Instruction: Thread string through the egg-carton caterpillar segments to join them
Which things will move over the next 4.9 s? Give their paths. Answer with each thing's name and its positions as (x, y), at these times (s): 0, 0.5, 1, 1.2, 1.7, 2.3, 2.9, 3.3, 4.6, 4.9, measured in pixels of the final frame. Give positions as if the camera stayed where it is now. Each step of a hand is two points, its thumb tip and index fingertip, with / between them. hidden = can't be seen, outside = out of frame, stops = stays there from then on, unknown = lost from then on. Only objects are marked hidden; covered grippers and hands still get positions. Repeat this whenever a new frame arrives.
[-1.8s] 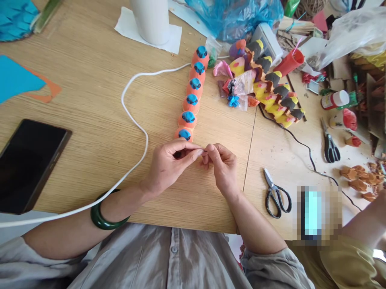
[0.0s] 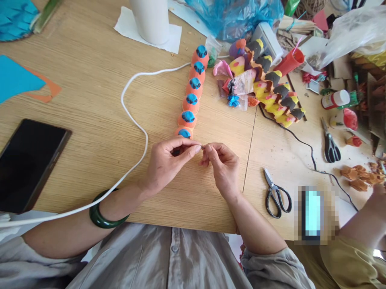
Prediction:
tiny thin black strand: (203, 147) (200, 148) (200, 147) (200, 148) (201, 148) (192, 144) hidden hidden (203, 146) (202, 146)
left hand: (201, 146)/(201, 148) (200, 145)/(198, 150) (197, 143)/(193, 154) (197, 143)/(193, 155) (200, 144)/(195, 159) (178, 125)/(184, 144) (170, 109)/(175, 130) (196, 138)/(197, 147) (205, 147)/(203, 152) (204, 148)/(201, 152)
right hand: (206, 144)/(204, 151) (208, 142)/(199, 150) (208, 144)/(200, 148) (200, 150)/(199, 148) (202, 148)/(202, 151) (200, 148)/(193, 144) (195, 144)/(191, 145) (203, 144)/(205, 144) (209, 148)/(204, 145) (203, 154)/(205, 148)

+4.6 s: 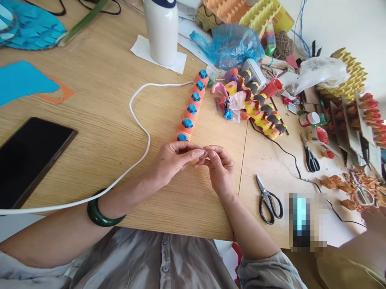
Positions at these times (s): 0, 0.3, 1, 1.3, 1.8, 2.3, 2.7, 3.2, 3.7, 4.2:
tiny thin black strand: (204, 149) (204, 149) (205, 153) (205, 153) (204, 153) (204, 153) (204, 153) (203, 152) (203, 149) (187, 147)
left hand: (206, 150)/(203, 156) (206, 151)/(202, 155) (206, 153)/(206, 155) (207, 153)/(206, 155) (205, 152)/(204, 156) (205, 149)/(197, 159) (201, 143)/(201, 157) (203, 151)/(202, 154) (188, 128)/(191, 138) (176, 137)/(186, 131)
right hand: (210, 151)/(205, 149) (204, 156)/(206, 152) (206, 157)/(205, 145) (205, 156)/(203, 151) (205, 157)/(203, 152) (203, 157)/(203, 153) (206, 154)/(206, 155) (204, 153)/(204, 153) (204, 149)/(204, 150) (187, 145)/(189, 147)

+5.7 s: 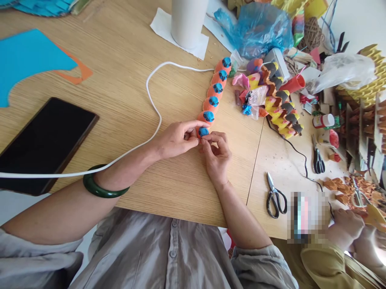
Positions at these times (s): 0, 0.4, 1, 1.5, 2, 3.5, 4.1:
left hand: (198, 140)/(209, 129) (199, 141)/(209, 129) (202, 138)/(208, 130) (203, 137)/(208, 130) (204, 139)/(210, 126) (241, 151)/(246, 140) (201, 134)/(203, 111)
right hand: (202, 139)/(202, 140) (204, 138)/(204, 139) (205, 136)/(207, 138) (208, 137)/(208, 137) (210, 137)/(209, 137) (221, 134)/(217, 140) (234, 135)/(234, 139)

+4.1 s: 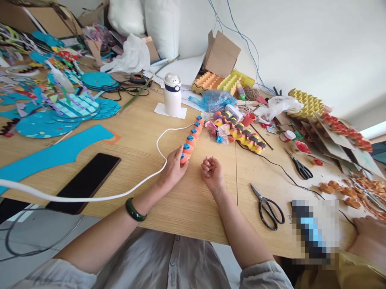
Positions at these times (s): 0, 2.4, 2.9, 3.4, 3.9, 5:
orange egg-carton strip with blue tops: (192, 140) hidden (153, 134) (154, 132) (153, 134) (150, 125)

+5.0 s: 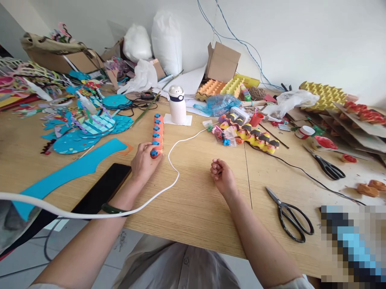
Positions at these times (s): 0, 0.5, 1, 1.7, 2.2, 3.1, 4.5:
black egg-carton strip with yellow tops: (252, 131) (252, 131) (252, 131) (252, 131) (246, 128) (229, 125) (199, 171)
left hand: (163, 154)/(159, 149) (171, 209)/(166, 216) (216, 171)/(219, 166) (216, 170)/(213, 171) (210, 165)/(211, 166) (208, 162)/(210, 162) (199, 160)/(202, 157)
right hand: (217, 159)/(216, 161) (224, 157)/(223, 160) (231, 154)/(218, 153) (222, 152)/(217, 153) (247, 133)/(250, 125) (236, 136)/(239, 130) (211, 164)/(206, 163)

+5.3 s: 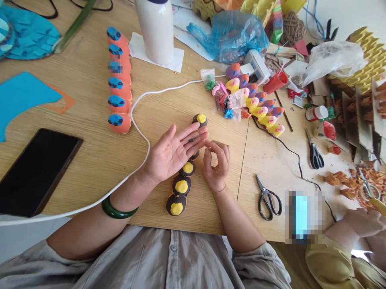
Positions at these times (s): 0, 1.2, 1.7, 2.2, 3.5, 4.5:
left hand: (179, 120)/(202, 125) (203, 152)/(204, 153) (200, 147)/(202, 150) (202, 148)/(201, 152) (204, 152)/(206, 147) (190, 139)/(191, 139)
right hand: (207, 151)/(203, 142) (209, 154)/(208, 145) (207, 153)/(205, 155) (206, 154)/(207, 150) (205, 152)/(202, 156) (214, 144)/(209, 154)

